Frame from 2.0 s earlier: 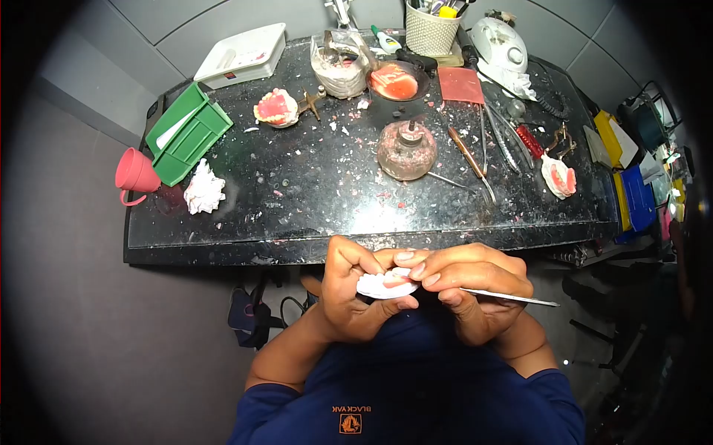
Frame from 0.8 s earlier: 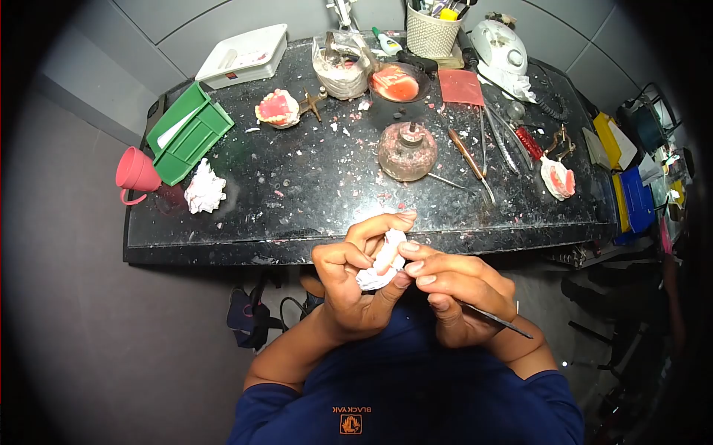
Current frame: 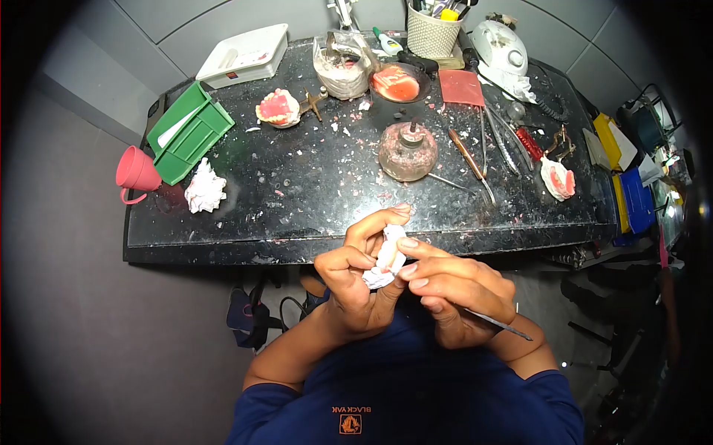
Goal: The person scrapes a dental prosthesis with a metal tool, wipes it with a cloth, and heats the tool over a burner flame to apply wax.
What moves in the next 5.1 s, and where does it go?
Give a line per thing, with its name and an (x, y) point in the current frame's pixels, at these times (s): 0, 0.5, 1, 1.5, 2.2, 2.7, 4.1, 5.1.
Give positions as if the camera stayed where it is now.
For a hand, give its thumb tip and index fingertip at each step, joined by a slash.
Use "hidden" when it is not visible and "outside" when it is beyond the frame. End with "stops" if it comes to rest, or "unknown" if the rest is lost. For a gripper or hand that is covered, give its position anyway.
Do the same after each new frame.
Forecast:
flat steel carving tool: (472, 311) (471, 312) (473, 304) (476, 302) (480, 291) (476, 291) (508, 243) (473, 300)
right hand: (423, 296)/(419, 283) (416, 303)/(414, 286) (420, 287)/(417, 277) (427, 280)/(422, 271) (437, 275)/(432, 266) (433, 278)/(428, 267) (472, 244)/(473, 225) (412, 290)/(410, 273)

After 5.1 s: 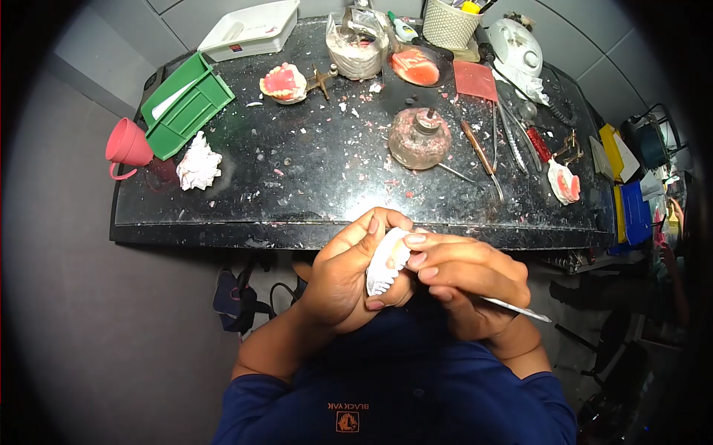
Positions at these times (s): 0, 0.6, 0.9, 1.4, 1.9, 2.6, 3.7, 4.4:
white plaster dental cast with wax teeth: (387, 261) (385, 258) (383, 256) (382, 256) (381, 252) (375, 256) (393, 244) (400, 240)
flat steel carving tool: (490, 299) (483, 290) (481, 289) (483, 295) (479, 296) (557, 180) (535, 238) (489, 296)
left hand: (365, 216)/(405, 226) (360, 216)/(398, 224) (359, 213)/(396, 221) (356, 211)/(391, 215) (357, 210)/(390, 216) (352, 207)/(388, 224) (385, 254)/(375, 207) (417, 261)/(374, 228)
right hand: (426, 285)/(426, 266) (424, 278)/(425, 265) (424, 276)/(423, 265) (421, 284)/(420, 273) (417, 284)/(418, 271) (545, 172)/(534, 166) (505, 218)/(498, 203) (443, 281)/(442, 257)

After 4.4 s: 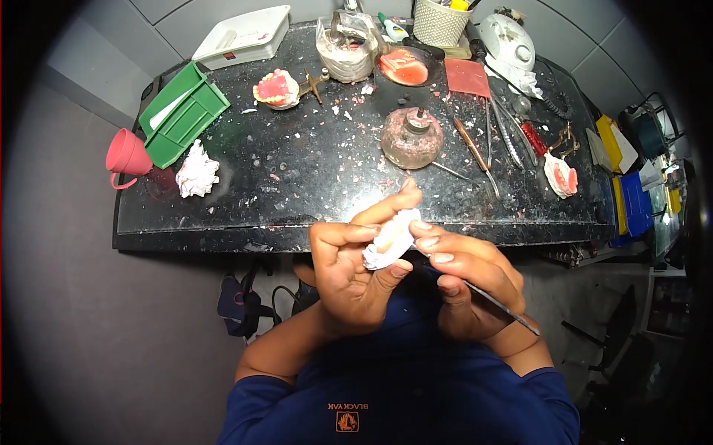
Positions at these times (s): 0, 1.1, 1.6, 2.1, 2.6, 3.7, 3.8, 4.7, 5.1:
white plaster dental cast with wax teeth: (391, 239) (389, 252) (388, 251) (390, 251) (392, 250) (381, 252) (380, 254) (376, 260) (376, 259)
flat steel carving tool: (481, 293) (482, 304) (482, 306) (485, 299) (483, 296) (532, 203) (508, 238) (468, 304) (470, 305)
left hand: (408, 260)/(365, 229) (415, 264)/(376, 244) (419, 265)/(378, 244) (421, 268)/(378, 245) (421, 266)/(379, 241) (358, 218)/(382, 191) (359, 216)/(379, 192) (357, 216)/(371, 200) (357, 218)/(368, 199)
right hand: (435, 278)/(432, 255) (425, 288)/(425, 270) (423, 292)/(423, 273) (427, 283)/(428, 267) (425, 277)/(429, 259) (502, 202)/(493, 196) (466, 227)/(469, 216) (414, 291)/(411, 281) (415, 293)/(412, 283)

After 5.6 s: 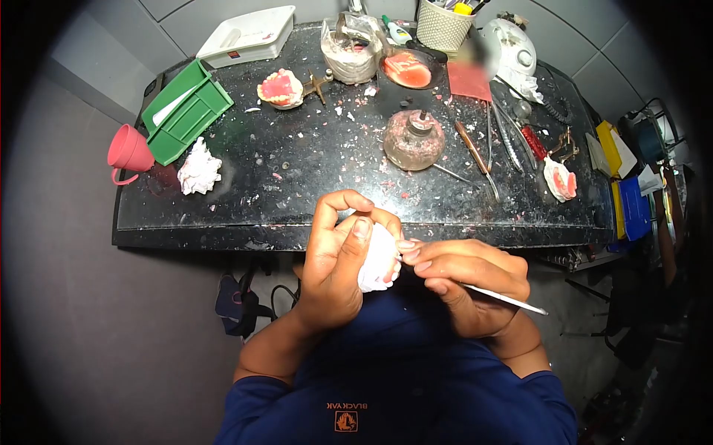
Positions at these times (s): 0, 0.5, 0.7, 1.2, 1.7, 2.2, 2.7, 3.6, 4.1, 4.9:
white plaster dental cast with wax teeth: (379, 257) (377, 252) (365, 247) (319, 207) (325, 115) (324, 126) (329, 130) (328, 134) (332, 133) (319, 129)
flat steel carving tool: (479, 289) (490, 277) (557, 196) (500, 138) (497, 135) stops
round glass spirit lamp: (413, 140) (413, 140) (413, 140) (413, 140) (415, 140) (414, 162) (405, 164) (417, 158) (409, 180) (433, 150)
left hand: (361, 220)/(368, 200) (359, 213)/(374, 200) (327, 195)/(380, 190) (295, 169)/(342, 183) (305, 106)/(329, 82) (296, 112)/(326, 90) (298, 113)/(328, 92) (296, 114)/(322, 96) (306, 116)/(323, 91) (304, 121)/(319, 93)
right hand: (423, 276)/(422, 268) (440, 281)/(441, 267) (540, 197)/(526, 191) (491, 165)/(514, 171) (408, 174)/(437, 119) (408, 199)/(426, 125) (399, 204)/(415, 129) (408, 200)/(423, 129) (410, 223)/(412, 149) (424, 186)/(433, 124)

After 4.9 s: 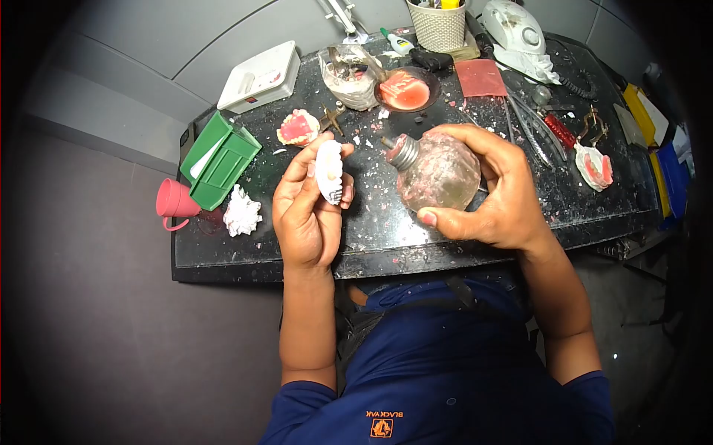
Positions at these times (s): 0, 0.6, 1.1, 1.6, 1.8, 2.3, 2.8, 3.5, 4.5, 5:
white plaster dental cast with wax teeth: (329, 171) (340, 172) (342, 172) (343, 171) (343, 171) (343, 172) (343, 170) (336, 177) (339, 182) (343, 182)
round glass spirit lamp: (438, 174) (417, 195) (415, 198) (431, 182) (422, 197) (427, 197) (427, 193) (442, 174) (442, 168) (424, 202)
left hand: (311, 169)/(324, 136) (320, 169)/(330, 135) (320, 173)/(331, 137) (325, 171)/(325, 143) (326, 168)/(320, 140) (323, 168)/(311, 142) (334, 174)/(308, 145) (316, 174)/(326, 138) stops
right hand: (428, 215)/(433, 145) (416, 238)/(416, 160) (413, 239)/(415, 164) (422, 224)/(428, 152) (418, 238)/(423, 163) (424, 237)/(428, 165) (425, 230)/(431, 164) (434, 217)/(436, 149) (433, 210)/(437, 142) (421, 240)/(424, 168)

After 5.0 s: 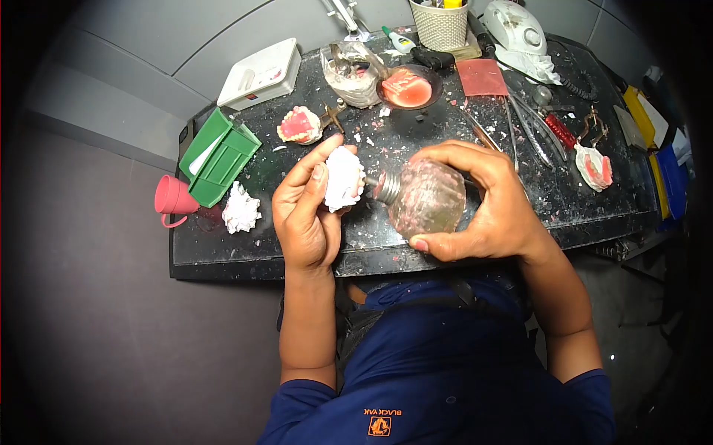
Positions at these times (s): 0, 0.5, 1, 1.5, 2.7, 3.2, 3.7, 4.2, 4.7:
white plaster dental cast with wax teeth: (344, 179) (326, 174) (331, 178) (340, 179) (339, 181) (345, 181) (348, 181) stops
round glass spirit lamp: (427, 199) (444, 185) (449, 174) (437, 189) (443, 174) (421, 208) (422, 200) (445, 174) (435, 214)
left hand: (319, 168)/(330, 136) (315, 167)/(329, 136) (321, 171)/(336, 138) stops
right hand: (423, 238)/(426, 166) (435, 236)/(433, 154) (439, 220)/(439, 142) (431, 232)/(431, 160) (433, 219)/(433, 152) (418, 253)/(418, 179) (418, 242)/(419, 169) (434, 216)/(436, 153) (439, 255)/(430, 184)

